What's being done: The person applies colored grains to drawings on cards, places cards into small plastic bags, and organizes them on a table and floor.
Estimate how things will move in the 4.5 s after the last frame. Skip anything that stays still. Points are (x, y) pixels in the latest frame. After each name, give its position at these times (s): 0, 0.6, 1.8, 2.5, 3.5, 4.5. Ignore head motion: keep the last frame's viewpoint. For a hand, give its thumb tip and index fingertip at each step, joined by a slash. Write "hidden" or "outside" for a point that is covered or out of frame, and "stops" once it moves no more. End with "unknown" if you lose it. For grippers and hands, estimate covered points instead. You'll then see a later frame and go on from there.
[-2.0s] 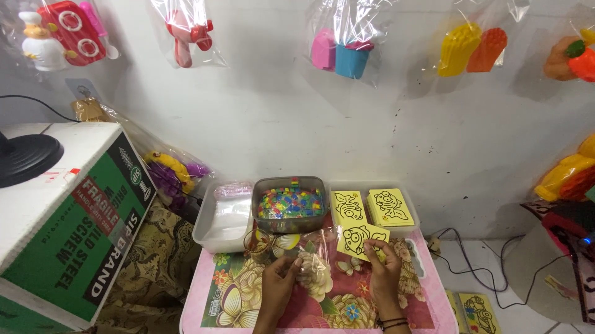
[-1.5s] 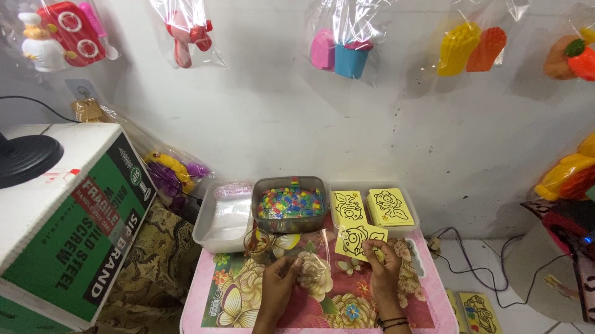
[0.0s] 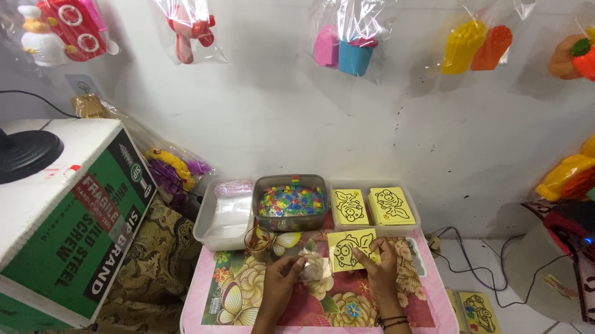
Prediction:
yellow fish drawing card: (353, 250) (348, 253) (333, 256) (324, 262) (318, 264) (312, 268)
right hand: (356, 252)/(373, 253) (352, 252)/(371, 230) (354, 253)/(354, 243) (351, 255)/(349, 250) (348, 261)/(344, 254) (353, 267)/(343, 264)

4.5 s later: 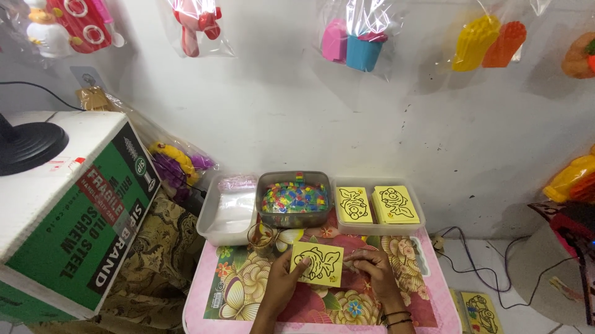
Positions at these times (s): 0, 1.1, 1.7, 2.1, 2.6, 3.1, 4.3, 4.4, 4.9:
left hand: (307, 260)/(310, 254) (308, 260)/(310, 252) (306, 259)/(305, 247) (306, 259)/(306, 248) (307, 259)/(307, 249) (306, 258)/(306, 246) stops
right hand: (357, 264)/(347, 260) (358, 262)/(347, 247) (358, 260)/(346, 253) (357, 263)/(343, 255) (356, 263)/(343, 258) (357, 260)/(344, 259) (359, 251)/(343, 248) (359, 253)/(345, 257) (358, 254)/(345, 254)

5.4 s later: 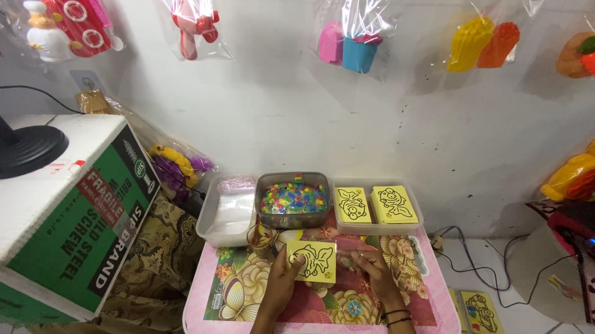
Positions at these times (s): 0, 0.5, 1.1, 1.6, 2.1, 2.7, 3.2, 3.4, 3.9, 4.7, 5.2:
small clear plastic bag: (324, 262) (324, 258) (318, 250) (313, 250) (313, 252) (317, 255) (317, 254) (316, 254) (317, 254) (318, 255) (322, 258)
strip of colored grain packets: hidden hidden hidden hidden hidden (326, 206) (350, 228) (353, 232) (369, 242) (365, 246) (364, 253)
left hand: (301, 258)/(302, 244) (302, 258)/(303, 246) (294, 254)/(284, 235) (293, 253)/(288, 235) (293, 252)/(293, 238) (294, 256)/(292, 239) (293, 255)/(291, 239) (292, 255)/(291, 240) (292, 256)/(288, 239) (294, 256)/(291, 239) (297, 257)/(299, 246)
right hand: (356, 254)/(357, 271) (360, 247)/(352, 243) (378, 223)/(381, 217) (298, 204)/(290, 206) (296, 207)/(289, 202) (332, 213)/(330, 209) (357, 238)/(360, 220) (361, 241)/(362, 224) (369, 248)/(370, 239) (366, 253)/(367, 237) (369, 254)/(367, 244)

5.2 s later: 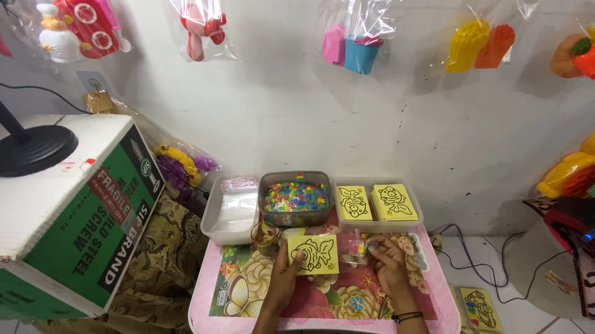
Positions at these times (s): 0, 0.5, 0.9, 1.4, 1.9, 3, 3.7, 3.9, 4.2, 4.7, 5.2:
yellow fish drawing card: (312, 254) (321, 259) (324, 264) (326, 269) (327, 270) (325, 276) stops
small clear plastic bag: (325, 253) (332, 259) (335, 263) (337, 266) (337, 269) (337, 276) stops
strip of colored grain packets: (366, 249) (350, 252) (345, 261) (339, 264) (327, 270) (322, 267) (322, 261) stops
left hand: (301, 253)/(303, 242) (310, 259)/(310, 242) (317, 266)/(314, 246) (319, 274)/(315, 252) (320, 274)/(321, 260) (318, 274)/(320, 265) (318, 268)/(319, 268) (318, 267)/(319, 266) (316, 263)/(320, 265) (318, 266)/(320, 269) (318, 266)/(315, 275)
right hand: (371, 250)/(369, 240) (358, 255)/(359, 248) (354, 257)/(359, 257) (345, 260)/(353, 241) (335, 267)/(335, 253) (334, 272)/(337, 269) (334, 267)/(337, 268) (334, 264)/(337, 267) (336, 264)/(335, 262) (333, 268)/(335, 261) (333, 270)/(336, 263)

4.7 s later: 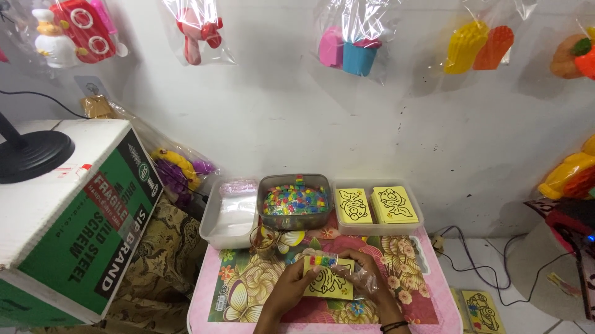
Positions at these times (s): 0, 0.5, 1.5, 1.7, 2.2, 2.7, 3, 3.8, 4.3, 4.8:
yellow fish drawing card: (328, 277) (328, 279) (328, 278) (327, 279) (321, 269) (317, 262) stops
small clear plastic bag: (339, 277) (339, 278) (340, 278) (339, 278) (333, 267) (327, 259) stops
strip of colored grain packets: (323, 261) (322, 263) (319, 262) (318, 262) (310, 255) (303, 250) stops
left hand: (317, 269)/(320, 273) (317, 269)/(314, 278) (316, 269)/(317, 274) (316, 269)/(317, 274) (309, 262)/(314, 262) (302, 258)/(308, 255) stops
right hand: (333, 271)/(335, 264) (333, 273)/(336, 267) (336, 263)/(340, 267) (340, 261)/(343, 267) (366, 246)/(358, 250) (363, 254)/(361, 258) (364, 252)/(360, 254) (367, 246)/(353, 236) (359, 248)/(345, 242) (356, 251)/(345, 251)

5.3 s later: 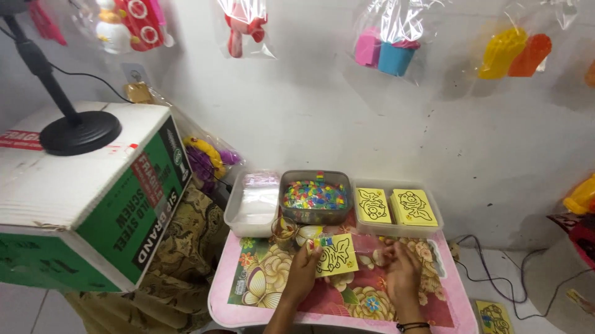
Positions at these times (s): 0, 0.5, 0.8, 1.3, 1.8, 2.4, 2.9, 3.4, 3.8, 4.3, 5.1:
yellow fish drawing card: (333, 256) (326, 269) (330, 260) (326, 262) (327, 260) stops
small clear plastic bag: (344, 253) (335, 265) (338, 255) (331, 260) (334, 258) (334, 259) (338, 258) stops
right hand: (396, 245)/(390, 242) (309, 244)/(294, 226) (307, 252)/(282, 232) (296, 239)/(286, 234) (294, 238)/(290, 236) (293, 228)/(296, 229) (298, 224)/(297, 222) (390, 238)/(393, 238) (401, 261)/(403, 262) stops

